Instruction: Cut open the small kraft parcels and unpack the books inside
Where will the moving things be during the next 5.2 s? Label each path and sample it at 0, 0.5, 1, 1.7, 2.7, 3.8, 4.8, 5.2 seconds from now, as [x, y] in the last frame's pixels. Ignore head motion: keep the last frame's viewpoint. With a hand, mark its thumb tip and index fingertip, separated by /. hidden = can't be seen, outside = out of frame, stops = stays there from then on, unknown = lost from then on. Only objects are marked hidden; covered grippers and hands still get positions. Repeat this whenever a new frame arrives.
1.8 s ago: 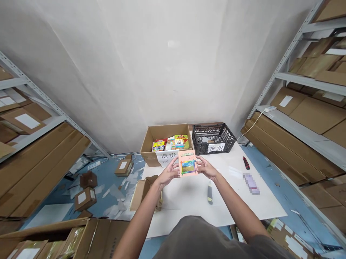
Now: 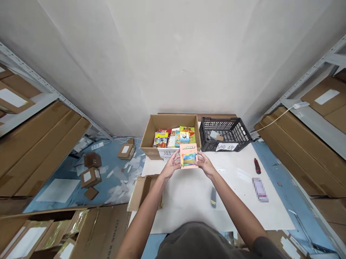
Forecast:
small pink book: [189, 155] [184, 136] [184, 137] [184, 137] [184, 137] [184, 137] hidden hidden
opened kraft box with torn flaps: [142, 192] [142, 192] [142, 192] [142, 192] [151, 195] [156, 188] outside outside
white wrapping sheet: hidden hidden [193, 177] [201, 195] [152, 180] [155, 184] outside hidden
left hand: [183, 165]/[179, 149] [178, 137]/[174, 130] [181, 171]/[181, 165] [184, 197]/[184, 193] [142, 205]/[146, 197] [145, 207]/[147, 207] outside outside
right hand: [194, 163]/[195, 153] [191, 136]/[193, 130] [207, 169]/[205, 162] [220, 199]/[219, 196] [157, 189]/[157, 187] [164, 202]/[162, 205] outside outside

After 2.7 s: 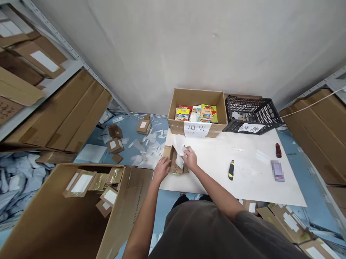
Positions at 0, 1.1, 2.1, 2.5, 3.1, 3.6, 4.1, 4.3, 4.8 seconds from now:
opened kraft box with torn flaps: [175, 160] [180, 155] outside outside hidden hidden hidden hidden hidden
white wrapping sheet: [179, 147] [181, 151] outside hidden hidden hidden hidden hidden hidden
left hand: [169, 167]/[172, 161] [171, 168]/[173, 168] outside outside [233, 208]/[236, 196] outside [79, 250]/[60, 248] [78, 236]/[62, 233] [97, 227]/[78, 232]
right hand: [183, 155]/[182, 154] [188, 167]/[186, 169] outside outside [272, 209]/[274, 198] [131, 229]/[117, 226] [99, 204]/[81, 202] [98, 192]/[81, 190] [97, 202]/[83, 202]

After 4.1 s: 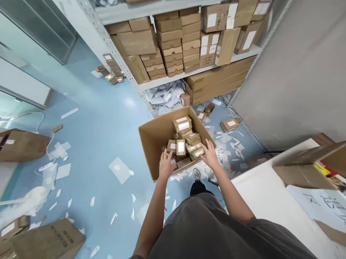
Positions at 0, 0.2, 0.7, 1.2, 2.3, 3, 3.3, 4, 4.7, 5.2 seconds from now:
taped kraft parcel with white label: [181, 147] [181, 147] [181, 147] [181, 146] [163, 135] [240, 181] [291, 239] [289, 240] [305, 242] [308, 246]
left hand: [174, 162]/[172, 151] [176, 154]/[174, 143] [174, 155]/[167, 146] [187, 152]/[177, 149] [161, 144]/[158, 130] [227, 180]/[243, 171] [274, 228]/[297, 231] [271, 247]/[288, 236] [297, 250]/[306, 235] [303, 242]/[303, 228]
right hand: [202, 154]/[199, 143] [201, 144]/[198, 134] [186, 143]/[182, 135] [185, 148]/[178, 143] [174, 138]/[165, 127] [242, 195]/[255, 177] [281, 249]/[308, 248] [274, 255]/[291, 248] outside/[316, 255] [310, 252]/[323, 254]

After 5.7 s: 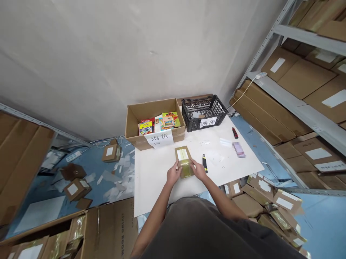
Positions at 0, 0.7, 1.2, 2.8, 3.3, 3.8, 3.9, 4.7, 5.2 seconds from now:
black and yellow utility knife: [204, 163] [204, 163] [204, 163] hidden hidden hidden hidden [200, 179] [201, 164]
left hand: [181, 169]/[178, 160] [181, 173]/[173, 162] [182, 168]/[175, 155] [183, 173]/[177, 155] [182, 174]/[177, 154] [182, 174]/[177, 155] [182, 174]/[177, 155] [184, 173]/[180, 154] [189, 173]/[180, 157]
right hand: [190, 166]/[189, 158] [190, 170]/[186, 160] [192, 164]/[190, 156] [181, 165]/[180, 153] [182, 166]/[180, 153] unknown

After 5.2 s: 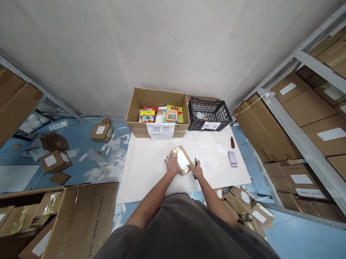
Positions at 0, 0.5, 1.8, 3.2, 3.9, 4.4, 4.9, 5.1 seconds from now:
black and yellow utility knife: [196, 165] [194, 158] [195, 166] [189, 171] [203, 167] [183, 150] [187, 168] [185, 157]
taped kraft parcel with white label: [182, 160] [178, 160] [174, 166] [176, 166] [178, 162] [173, 161] [173, 162] [167, 161]
left hand: [182, 171]/[177, 154] [182, 172]/[184, 164] [179, 177]/[178, 161] [176, 164]/[175, 157] [176, 162]/[173, 155] [172, 166]/[168, 162] [172, 175]/[177, 166] [173, 173]/[175, 164]
right hand: [190, 166]/[198, 160] [186, 163]/[194, 154] [190, 167]/[194, 169] [188, 172]/[190, 171] [200, 167]/[199, 170] [177, 152]/[181, 152] [181, 167]/[185, 169] [178, 161]/[183, 161]

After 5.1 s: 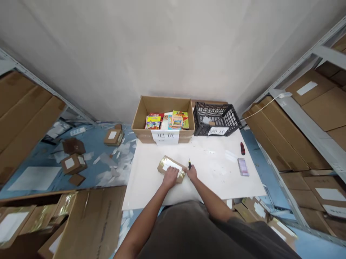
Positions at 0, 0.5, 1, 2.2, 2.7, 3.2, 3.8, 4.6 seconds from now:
black and yellow utility knife: [190, 165] [189, 175] [190, 175] [191, 171] [191, 176] [193, 181] [189, 182] [193, 168]
taped kraft parcel with white label: [172, 169] [170, 172] [170, 172] [171, 172] [172, 172] [173, 171] [172, 173] [179, 174]
left hand: [177, 182]/[180, 173] [176, 184]/[177, 174] [175, 184]/[177, 173] [176, 185]/[178, 173] [178, 185]/[180, 174] [178, 176]/[176, 162] [178, 174]/[177, 164] [179, 178]/[173, 169]
right hand: [183, 170]/[188, 169] [188, 175]/[187, 175] [190, 176]/[189, 177] [190, 173]/[194, 175] [190, 177]/[195, 181] [194, 180]/[192, 184] [187, 183]/[187, 178] [186, 169]/[191, 166]

